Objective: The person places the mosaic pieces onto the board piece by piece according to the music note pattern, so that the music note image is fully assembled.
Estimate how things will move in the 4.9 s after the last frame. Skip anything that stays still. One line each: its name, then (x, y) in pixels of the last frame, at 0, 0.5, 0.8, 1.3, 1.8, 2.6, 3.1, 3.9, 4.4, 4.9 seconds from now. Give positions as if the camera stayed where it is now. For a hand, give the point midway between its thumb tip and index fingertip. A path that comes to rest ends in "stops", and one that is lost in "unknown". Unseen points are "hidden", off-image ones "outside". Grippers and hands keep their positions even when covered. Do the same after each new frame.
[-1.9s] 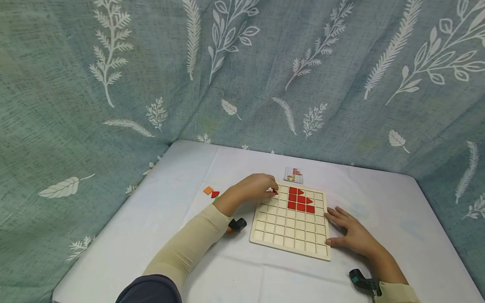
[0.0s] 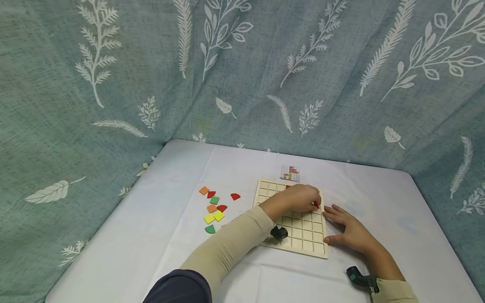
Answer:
left hand: (307, 209) (306, 210) (305, 211) (305, 210) (303, 209) (303, 209) (290, 204) (229, 189) (206, 191) (202, 198)

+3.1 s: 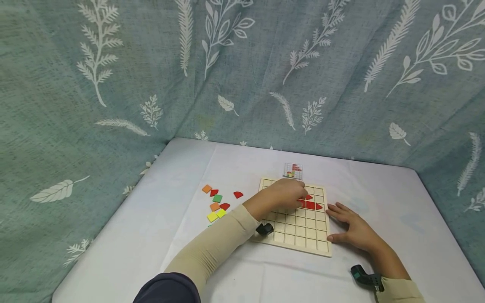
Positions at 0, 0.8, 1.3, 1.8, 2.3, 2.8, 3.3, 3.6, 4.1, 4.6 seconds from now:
orange square tile: (214, 206) (214, 206) (214, 206) (214, 206) (214, 206) (214, 206) (210, 205) (211, 202) (239, 194) (264, 198)
left hand: (293, 203) (232, 187) (209, 189) (205, 196) (206, 200) (207, 207) (201, 206) (203, 204) (232, 196) (254, 201)

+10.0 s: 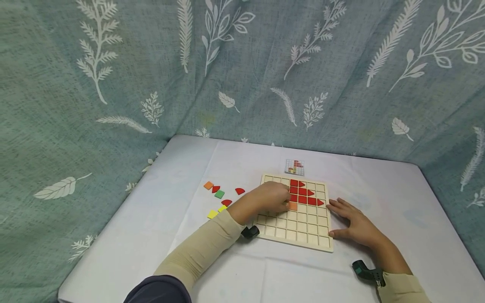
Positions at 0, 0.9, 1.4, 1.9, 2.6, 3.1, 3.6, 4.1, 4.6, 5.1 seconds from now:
green square tile: (220, 194) (220, 194) (220, 194) (219, 194) (226, 193) (250, 196) (267, 202) (280, 208) (288, 211) (292, 216)
left hand: (274, 206) (233, 193) (212, 193) (212, 195) (218, 194) (243, 197) (258, 202) (270, 209) (277, 212) (280, 216)

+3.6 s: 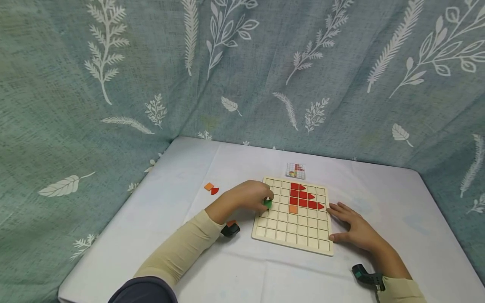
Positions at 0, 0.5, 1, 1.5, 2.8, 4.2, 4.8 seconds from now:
green square tile: (268, 205) (280, 211) (289, 214) (292, 219) stops
left hand: (258, 205) (270, 212) (278, 215) (281, 219) (280, 220) (245, 211) (228, 215)

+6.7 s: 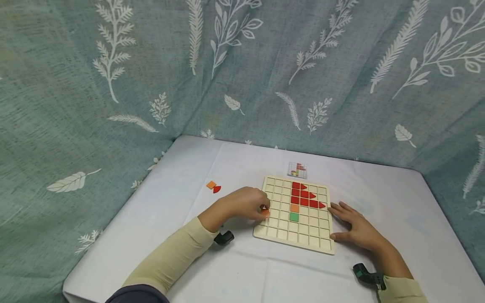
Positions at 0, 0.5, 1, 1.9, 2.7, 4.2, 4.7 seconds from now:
orange square tile: (265, 213) (277, 218) (288, 224) (294, 226) stops
left hand: (255, 214) (267, 218) (276, 224) (282, 228) (284, 228) (254, 209) (237, 198)

